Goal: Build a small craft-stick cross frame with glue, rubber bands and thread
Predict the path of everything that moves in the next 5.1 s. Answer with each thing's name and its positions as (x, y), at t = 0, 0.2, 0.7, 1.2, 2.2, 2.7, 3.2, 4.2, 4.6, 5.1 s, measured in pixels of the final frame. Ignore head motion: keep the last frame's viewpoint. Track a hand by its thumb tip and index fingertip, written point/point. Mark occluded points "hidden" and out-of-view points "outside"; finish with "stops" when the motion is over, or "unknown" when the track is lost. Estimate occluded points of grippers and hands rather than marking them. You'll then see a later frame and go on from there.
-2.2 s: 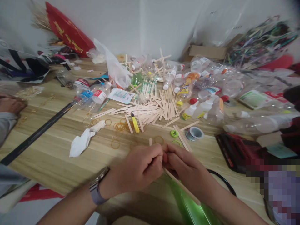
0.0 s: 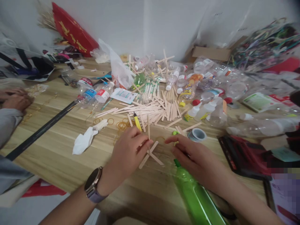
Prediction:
craft-stick cross with wooden shaft: (150, 142) (145, 137) (143, 137) (159, 140) (153, 136) (150, 135) (152, 138) (150, 151) (153, 160) (149, 169)
thin pale thread: hidden hidden hidden hidden hidden (163, 144) (163, 146) (160, 162) (160, 174) (155, 180)
left hand: (150, 139)/(146, 147) (145, 134)/(142, 141) (144, 132)/(139, 141) (159, 140)/(155, 151) (157, 136)/(151, 148) (159, 136)/(156, 147) (159, 138)/(157, 149) (154, 151)/(150, 159) (156, 157)/(154, 166) (162, 160)/(151, 162)
right hand: (170, 147)/(163, 148) (170, 154)/(161, 155) (167, 152)/(160, 150) (157, 157)/(157, 159) (164, 151)/(161, 155) (164, 155)/(160, 145) (160, 157)/(159, 153) (164, 163)/(167, 174) (161, 178)/(167, 184) (156, 176)/(155, 181)

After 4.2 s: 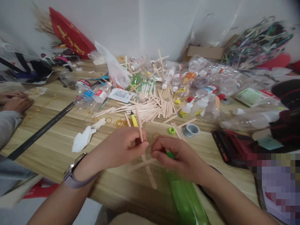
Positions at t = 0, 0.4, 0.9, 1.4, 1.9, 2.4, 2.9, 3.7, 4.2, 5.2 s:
craft-stick cross with wooden shaft: (142, 142) (145, 150) (140, 157) (139, 159) (143, 156) (143, 155) (138, 152) (145, 153) (148, 153) (142, 145)
thin pale thread: (151, 152) (150, 161) (146, 167) (148, 155) (153, 151) (151, 149) (152, 144) (154, 146) (153, 152) (151, 145)
left hand: (145, 142)/(142, 149) (148, 147)/(146, 155) (151, 148)/(143, 151) (152, 150)/(141, 154) (150, 143)/(143, 146) (151, 142)/(144, 148) (149, 136)/(144, 140) (154, 143)/(145, 145) (155, 144)/(148, 144) (146, 141)/(144, 145)
right hand: (154, 152)/(158, 162) (150, 164)/(156, 169) (148, 164)/(147, 168) (153, 157)/(142, 153) (158, 147)/(158, 151) (151, 151)/(154, 159) (159, 146)/(153, 149) (160, 151)/(157, 160) (159, 156)/(158, 161) (160, 150)/(154, 153)

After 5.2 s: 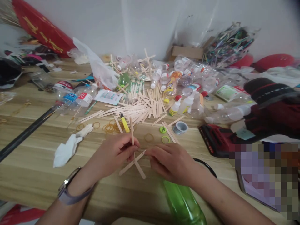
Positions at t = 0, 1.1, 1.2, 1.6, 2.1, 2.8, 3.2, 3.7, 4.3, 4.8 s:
thin pale thread: (142, 150) (149, 159) (149, 159) (150, 160) (150, 160) (150, 160) (151, 160) (152, 160) (150, 164) (143, 153)
right hand: (152, 155)/(146, 158) (261, 154)/(265, 152) (251, 158)/(265, 153) (242, 168)/(270, 156) (253, 166)/(256, 155) (255, 165)/(256, 156) (279, 170)/(266, 158) (287, 187)/(281, 183) (170, 167)/(161, 151) (144, 156)/(137, 166)

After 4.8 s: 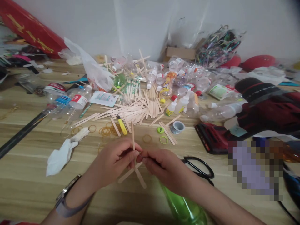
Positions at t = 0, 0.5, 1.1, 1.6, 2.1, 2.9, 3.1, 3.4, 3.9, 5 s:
craft-stick cross with wooden shaft: (135, 157) (133, 165) (132, 167) (131, 159) (133, 157) (134, 154) (131, 155) stops
thin pale thread: (142, 156) (140, 164) (141, 159) (141, 155) (141, 155) (139, 154) (141, 156) (139, 156) (139, 159) (139, 155)
left hand: (137, 151)/(139, 157) (140, 154)/(139, 164) (142, 157)/(136, 158) (139, 152)/(139, 157) (139, 152)/(137, 156) (137, 148)/(134, 151) (136, 148)/(132, 151) stops
right hand: (143, 159)/(137, 170) (147, 167)/(144, 177) (146, 161)/(146, 170) (148, 159)/(143, 168) (147, 160)/(144, 169) (143, 160)/(141, 167) (145, 156)/(140, 157) (141, 156)/(142, 156) (141, 156)/(139, 155) (143, 159)/(143, 162)

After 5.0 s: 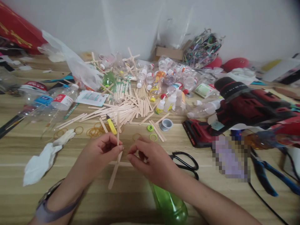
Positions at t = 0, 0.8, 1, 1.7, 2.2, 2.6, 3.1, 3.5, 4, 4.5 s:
craft-stick cross with wooden shaft: (118, 155) (123, 156) (124, 157) (121, 157) (124, 158) (129, 156) (129, 158) (130, 159) (128, 160) (128, 157)
green plastic bottle: (168, 199) (168, 199) (168, 199) (168, 199) (168, 199) (168, 199) (168, 199) (168, 199) (176, 197) (171, 198)
thin pale thread: (126, 154) (129, 152) (128, 156) (128, 152) (128, 152) (129, 149) (130, 151) (132, 155) (135, 155) (135, 154)
left hand: (123, 147)/(119, 148) (129, 154)/(127, 156) (130, 157)/(127, 159) (128, 151)/(125, 156) (129, 153)/(124, 152) (128, 151)/(130, 153) (115, 151)/(115, 159) (117, 155)/(113, 161) (124, 158)/(121, 165) (124, 156)/(119, 166)
right hand: (129, 157)/(129, 160) (128, 156)/(130, 158) (127, 158)/(131, 157) (130, 152)/(126, 155) (125, 148)/(131, 155) (124, 148)/(131, 154) (142, 152)/(139, 158) (141, 155)/(134, 162) (140, 154)/(137, 160) (144, 156)/(137, 157)

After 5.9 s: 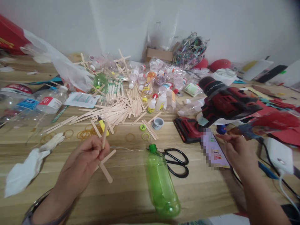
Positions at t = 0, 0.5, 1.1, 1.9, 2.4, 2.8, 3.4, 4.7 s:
right hand: (226, 141)/(225, 140) (231, 169)/(227, 168) (235, 169)/(228, 164) (232, 163)/(225, 159) (228, 163)/(221, 156) (234, 163)/(230, 160) (232, 163)/(228, 160) (220, 159)/(217, 155)

